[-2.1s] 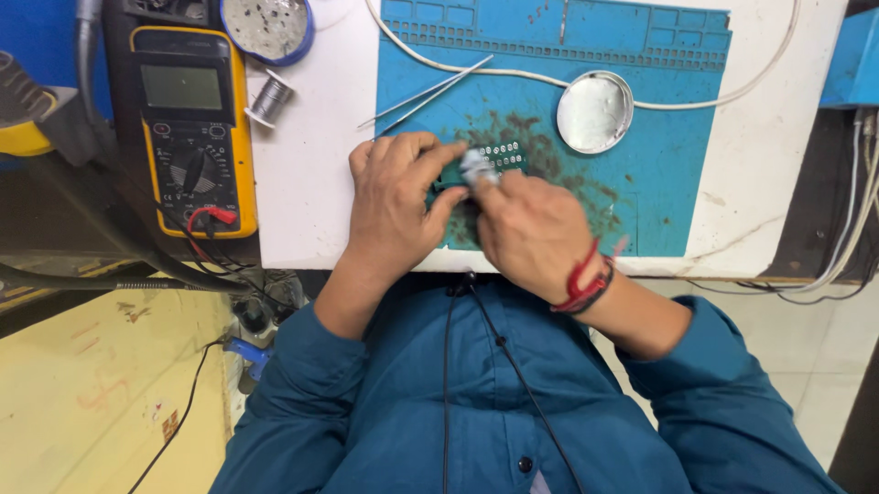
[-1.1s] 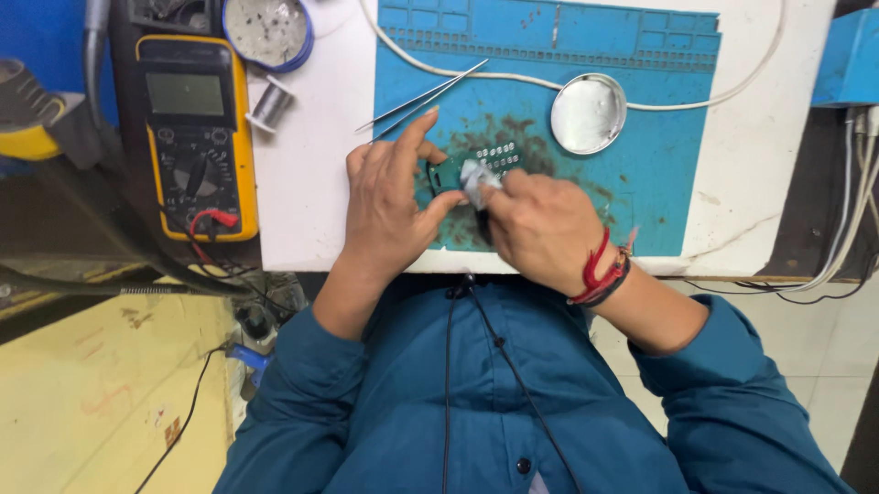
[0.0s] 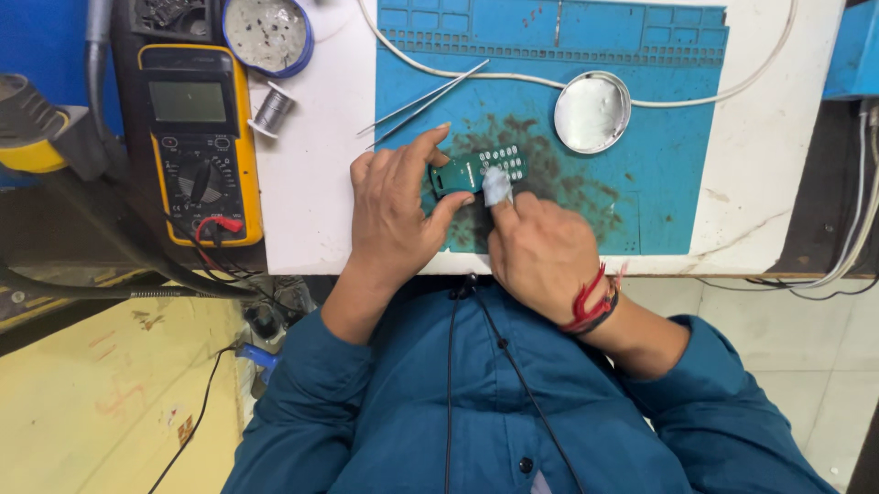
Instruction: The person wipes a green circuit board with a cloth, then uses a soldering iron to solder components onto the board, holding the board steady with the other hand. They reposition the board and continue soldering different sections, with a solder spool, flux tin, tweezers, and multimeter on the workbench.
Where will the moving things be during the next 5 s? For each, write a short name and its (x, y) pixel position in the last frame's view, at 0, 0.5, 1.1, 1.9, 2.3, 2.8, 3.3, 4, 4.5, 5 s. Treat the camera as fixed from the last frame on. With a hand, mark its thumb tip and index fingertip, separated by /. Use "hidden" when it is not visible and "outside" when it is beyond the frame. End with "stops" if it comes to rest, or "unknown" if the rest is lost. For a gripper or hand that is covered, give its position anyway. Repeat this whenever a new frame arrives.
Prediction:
green circuit board: (477, 172) (475, 171) (475, 167) (478, 168) (476, 177) (476, 175) (485, 170) (474, 160) stops
light blue cleaning cloth: (496, 185) (506, 179) (482, 188) (461, 176) (530, 161) (523, 172) (546, 161) (505, 174) (493, 157) (486, 165)
left hand: (469, 201)/(442, 129) (468, 201)/(442, 131) (465, 198)/(442, 134) (457, 199)/(442, 135) (471, 200)/(444, 141) (471, 200)/(445, 144) (454, 185)/(449, 124) (489, 204)/(460, 131) (489, 206)/(463, 134) (486, 214)/(460, 130)
right hand: (499, 227)/(495, 186) (505, 224)/(507, 196) (488, 232)/(482, 203) (472, 224)/(467, 200) (518, 210)/(524, 177) (516, 223)/(519, 196) (539, 199)/(535, 179) (512, 225)/(506, 201) (504, 204)/(499, 184) (501, 212)/(498, 196)

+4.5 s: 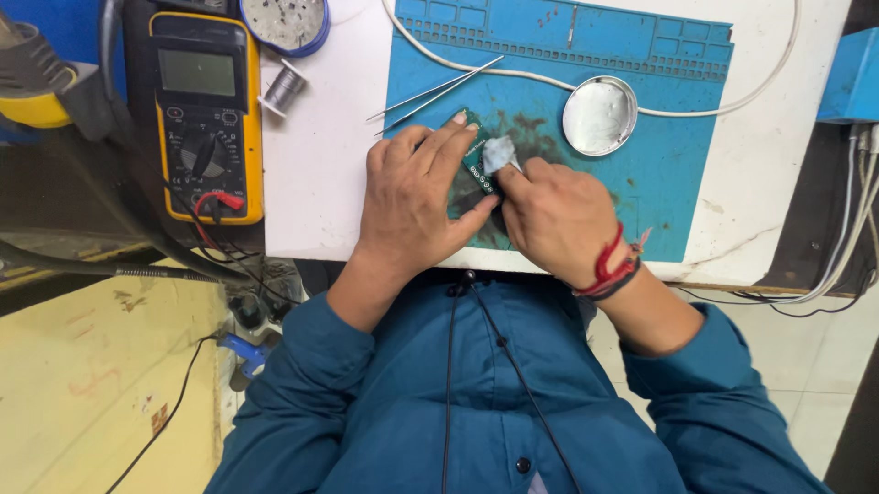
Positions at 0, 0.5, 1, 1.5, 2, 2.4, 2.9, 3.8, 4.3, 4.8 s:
green circuit board: (478, 154) (476, 150) (495, 153) (498, 165) (501, 153) (500, 154) (501, 156) (504, 147) (493, 154) (500, 152)
light blue cleaning cloth: (499, 154) (492, 161) (518, 204) (595, 179) (589, 165) (578, 167) (491, 177) (487, 155) (518, 139) (494, 177)
left hand: (492, 202)/(472, 128) (488, 210)/(469, 124) (493, 216)/(477, 141) (472, 183)/(502, 126) (487, 185)/(487, 130) (486, 192)/(481, 122) (472, 193)/(473, 140) (469, 185)/(459, 167) stops
right hand: (506, 202)/(503, 181) (503, 209)/(502, 193) (519, 249)/(522, 228) (602, 203)/(592, 190) (569, 181)/(577, 177) (561, 183)/(563, 174) (494, 223)/(488, 184) (489, 211)/(488, 179) (509, 194)/(513, 149) (485, 226)/(484, 184)

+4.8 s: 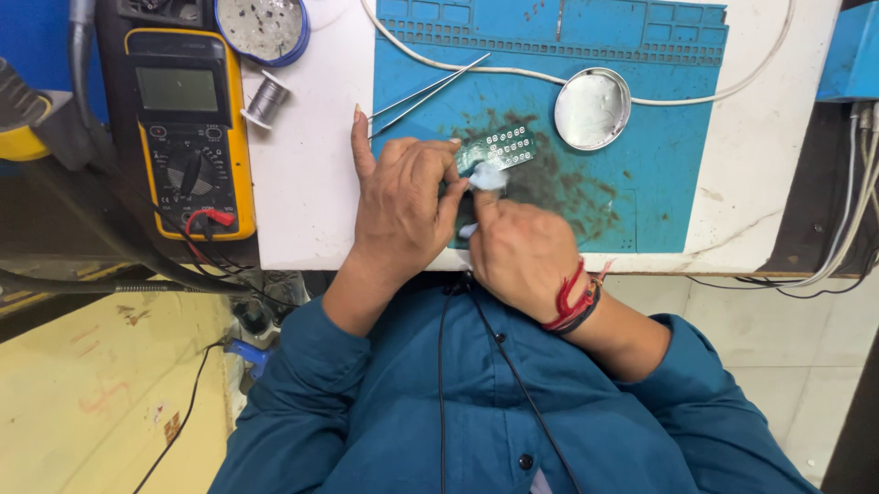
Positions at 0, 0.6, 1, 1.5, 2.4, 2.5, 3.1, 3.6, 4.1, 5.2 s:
light blue cleaning cloth: (488, 177) (709, 130) (712, 92) stops
grey soldering iron: (82, 27) (82, 27) (82, 27) (60, 30) (473, 238) (517, 260) (650, 210) (606, 229) (593, 229) (591, 232)
left hand: (463, 182)/(449, 174) (462, 184)/(459, 152) (465, 186)/(456, 149) outside (420, 267)/(437, 242) (533, 310)/(546, 293) (506, 257)/(511, 235) (488, 182)/(478, 132) stops
right hand: (481, 226)/(478, 184) (683, 147)/(738, 108) (710, 154)/(752, 123) (632, 177)/(644, 186) (486, 245)/(521, 200) (485, 239)/(520, 196) (645, 187)/(642, 178) (561, 196)/(568, 183) (542, 195)/(553, 188) (543, 195)/(553, 187)

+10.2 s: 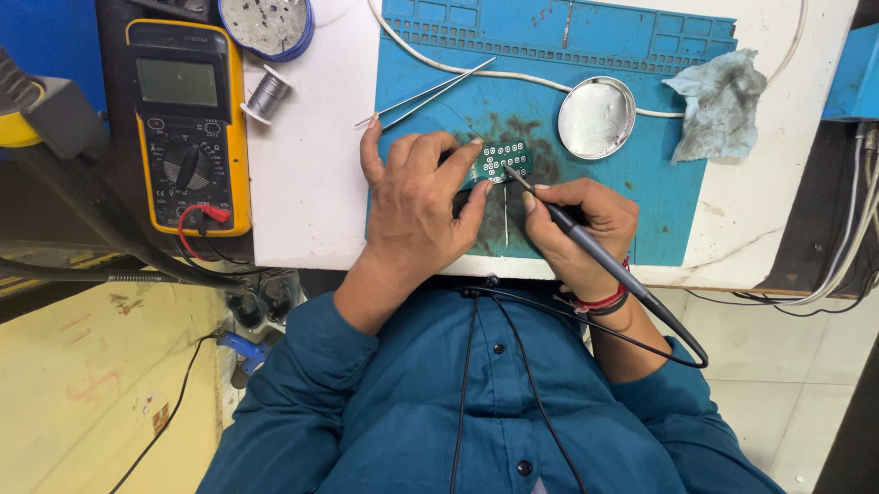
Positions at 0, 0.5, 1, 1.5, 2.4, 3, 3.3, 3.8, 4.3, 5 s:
metal tweezers: (433, 92) (433, 92) (433, 92) (433, 92) (312, 33) (267, 32) (243, 31) (201, 29) (439, 146) (453, 151)
left hand: (487, 188)/(478, 143) (486, 189)/(477, 144) (486, 189)/(477, 144) (485, 187)/(477, 142) (314, 27)/(302, 21) outside outside (242, 20)/(234, 4) (462, 151)/(457, 137) (471, 155)/(467, 141)
right hand: (531, 198)/(542, 192) (532, 197)/(544, 192) (531, 196)/(542, 191) (546, 188)/(558, 181) (547, 187)/(560, 178) (547, 189)/(558, 180) (545, 190)/(556, 181) (545, 187)/(558, 176) (537, 193)/(550, 188) (537, 193)/(549, 190)

